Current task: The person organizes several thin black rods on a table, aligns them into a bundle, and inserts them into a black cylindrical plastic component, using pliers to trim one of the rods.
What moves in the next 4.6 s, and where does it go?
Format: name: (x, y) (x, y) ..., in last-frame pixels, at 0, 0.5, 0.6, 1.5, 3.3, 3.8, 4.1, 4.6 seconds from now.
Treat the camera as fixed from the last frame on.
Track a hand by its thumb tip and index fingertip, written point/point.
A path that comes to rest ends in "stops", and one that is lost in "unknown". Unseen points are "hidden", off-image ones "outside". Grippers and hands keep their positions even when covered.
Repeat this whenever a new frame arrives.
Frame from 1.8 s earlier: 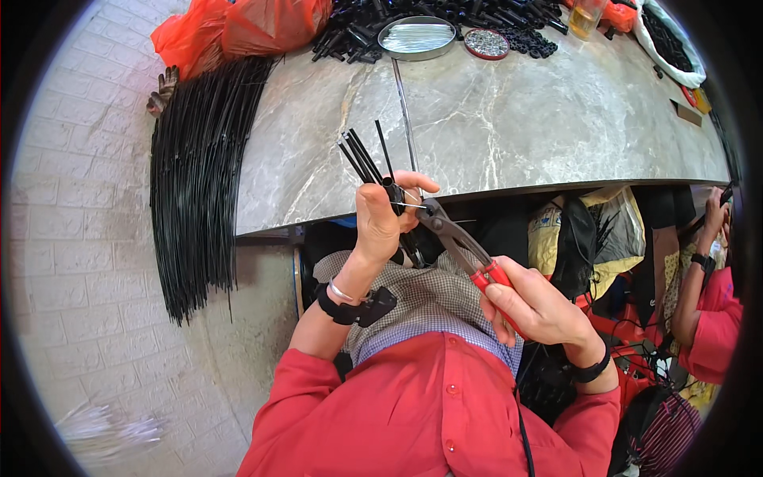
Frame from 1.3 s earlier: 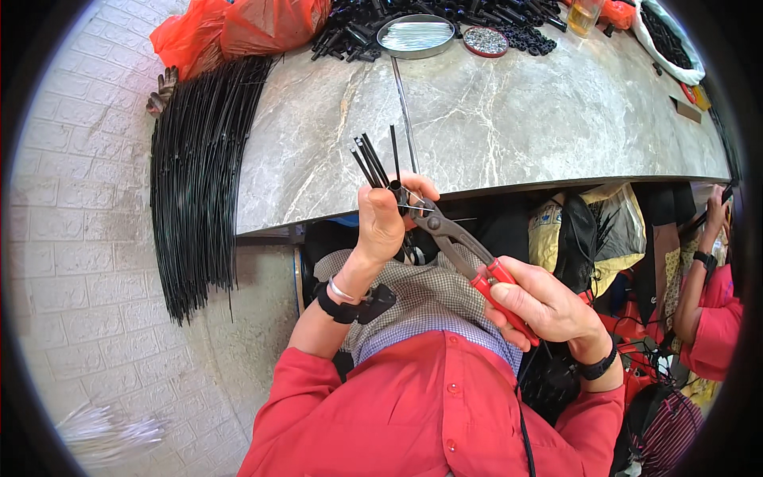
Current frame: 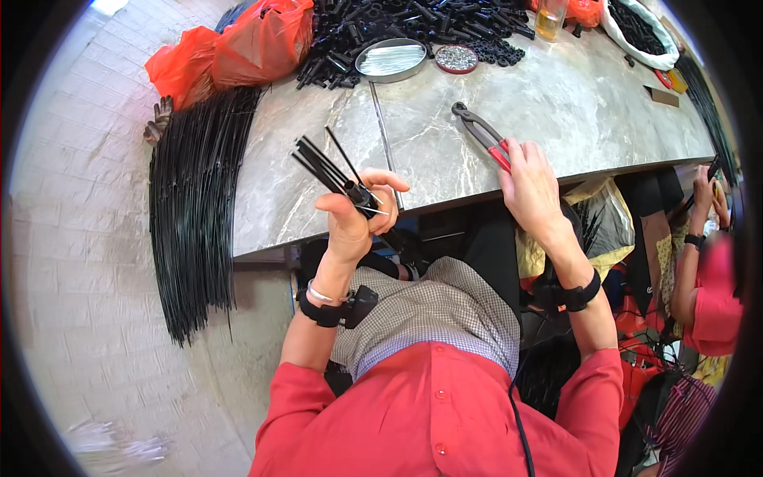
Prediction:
red-handled pliers: (488, 138) (496, 151) stops
bundle of thin black rods: (360, 200) (323, 241) (317, 253) (367, 226) (360, 200) (387, 200) (388, 201) (392, 205)
left hand: (314, 212)/(406, 193) (232, 245)/(342, 243) (230, 253)/(343, 269) (385, 239)/(400, 207) (357, 206)/(333, 178) (402, 213)/(368, 164) (399, 215)/(372, 176) (395, 207)/(384, 187)
right hand: (505, 171)/(509, 144) (416, 249)/(416, 207) (397, 284)/(381, 242) (396, 299)/(403, 285) (386, 280)/(381, 252) (412, 195)/(402, 146) (396, 198)/(370, 163) (395, 188)/(357, 175)

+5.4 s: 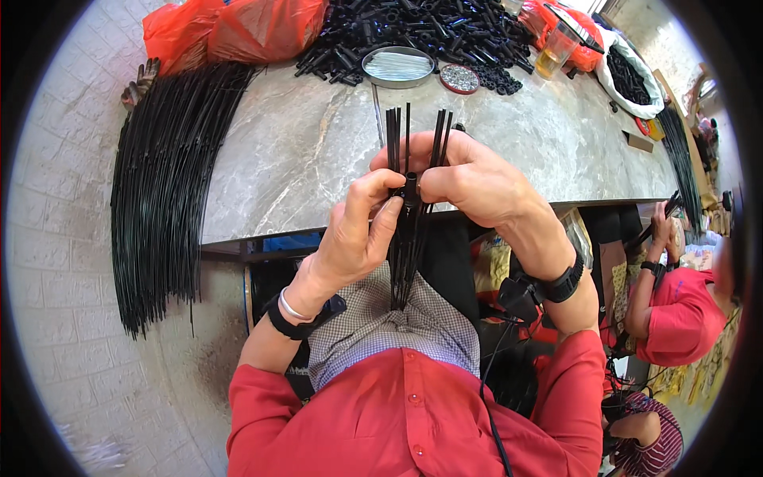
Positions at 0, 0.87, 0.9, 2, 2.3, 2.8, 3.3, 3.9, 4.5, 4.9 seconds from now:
bundle of thin black rods: (409, 212) (378, 212) (378, 211) (386, 215) (391, 219) (388, 220) (395, 216) (397, 217) stops
black cylindrical plastic component: hidden hidden hidden (481, 79) (492, 129) (468, 160) (398, 169) (403, 163) (409, 170) (401, 160)
left hand: (398, 204)/(396, 176) (384, 211)/(387, 181) (384, 212)/(391, 186) (393, 209)/(396, 189) (398, 202)/(400, 183) (395, 202)/(399, 183) (406, 200)/(408, 183) (416, 198)/(393, 160) (422, 197)/(404, 169) (415, 197)/(395, 171)
right hand: (420, 187)/(378, 169) (432, 136)/(415, 111) (433, 113)/(421, 102) (516, 79)/(498, 73) (537, 121)/(514, 112) (508, 132)/(486, 139) (415, 159)/(431, 153) (396, 127)/(428, 127) (406, 144)/(425, 142) (445, 145)/(451, 69)

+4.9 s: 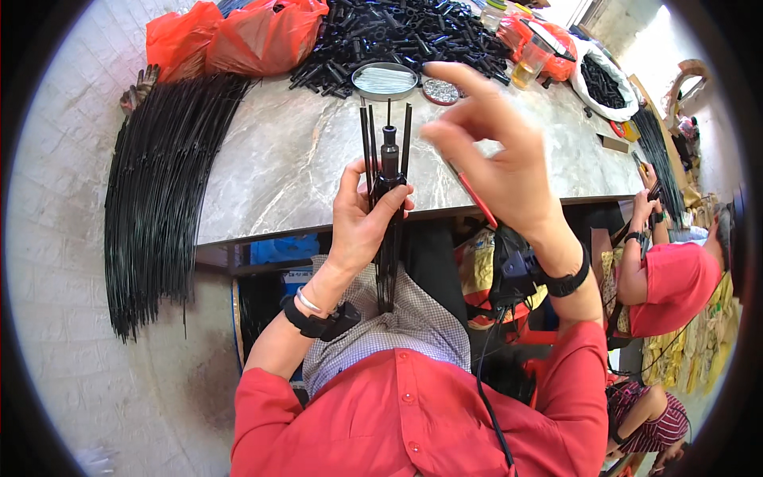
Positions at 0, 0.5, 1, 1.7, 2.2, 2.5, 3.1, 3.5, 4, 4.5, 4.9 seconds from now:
black cylindrical plastic component: (390, 157) (378, 160) (386, 164) (374, 163) (369, 164) (363, 165) (367, 167) stops
left hand: (403, 190)/(384, 168) (388, 190)/(374, 171) (388, 201)/(389, 170) (380, 198)/(379, 168) (371, 200)/(376, 175) (368, 200)/(375, 176) (370, 201)/(378, 177) (379, 199)/(385, 174) (376, 201)/(382, 174) (371, 203)/(378, 180) (373, 195)/(381, 177)
right hand: (430, 134)/(434, 70) (394, 216)/(384, 202) (403, 218)/(396, 205) (392, 214)/(398, 206) (388, 215)/(394, 209) (386, 213)/(391, 209) (392, 215)/(392, 207) (399, 208)/(400, 202) stops

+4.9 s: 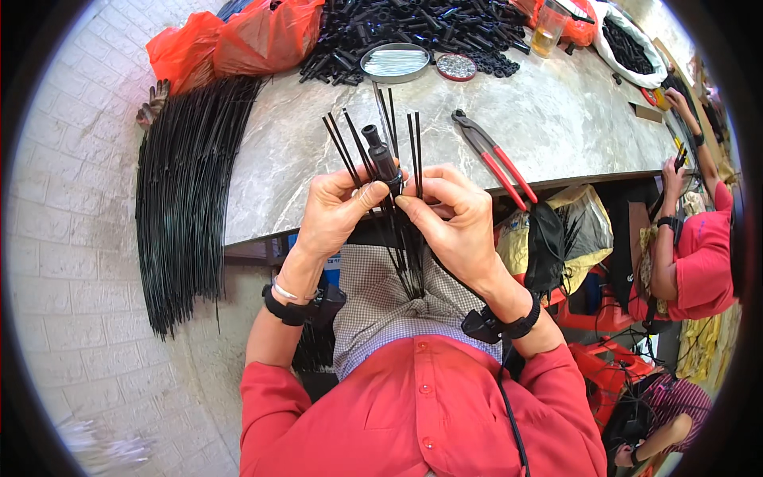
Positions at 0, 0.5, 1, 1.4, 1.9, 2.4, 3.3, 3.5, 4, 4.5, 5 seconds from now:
bundle of thin black rods: (393, 207) (396, 209) (397, 211) (391, 213) (387, 214) (393, 218) (417, 216) (423, 206) (413, 206) (404, 211) (395, 216)
black cylindrical plastic component: (380, 156) (387, 156) (387, 159) (374, 164) (362, 172) (380, 176) (412, 164) (411, 149) (400, 149) (386, 161) (371, 169)
left hand: (386, 186)/(393, 166) (391, 188)/(396, 171) (391, 195)/(399, 172) (385, 198)/(381, 171) (368, 209)/(374, 175) (386, 220)/(389, 182) (406, 189)/(387, 135) (402, 182)/(391, 143) (409, 191)/(406, 163) (392, 205)/(396, 175) (395, 203)/(386, 176)
right hand: (408, 201)/(409, 191) (409, 201)/(413, 194) (403, 206)/(428, 188) (393, 210)/(411, 195) (396, 210)/(396, 202) (445, 215)/(418, 164) (421, 222)/(406, 213) (419, 209)/(408, 201) (408, 215)/(404, 203) (410, 205)/(403, 190) (399, 208)/(415, 219)

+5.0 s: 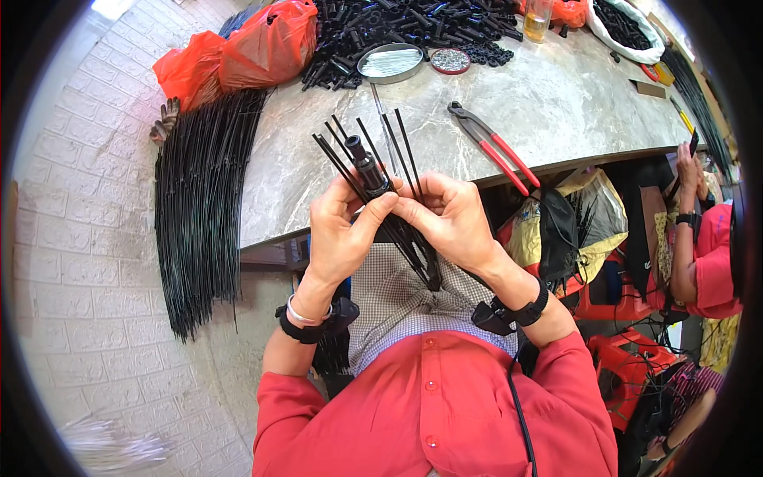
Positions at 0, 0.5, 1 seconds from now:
bundle of thin black rods: (392, 209) (389, 212) (375, 217)
black cylindrical plastic component: (366, 166) (360, 163) (352, 173)
left hand: (390, 196)/(381, 171) (381, 195)/(378, 166) (374, 208)/(373, 175)
right hand: (395, 201)/(414, 211) (402, 208)/(412, 200) (392, 204)/(403, 200)

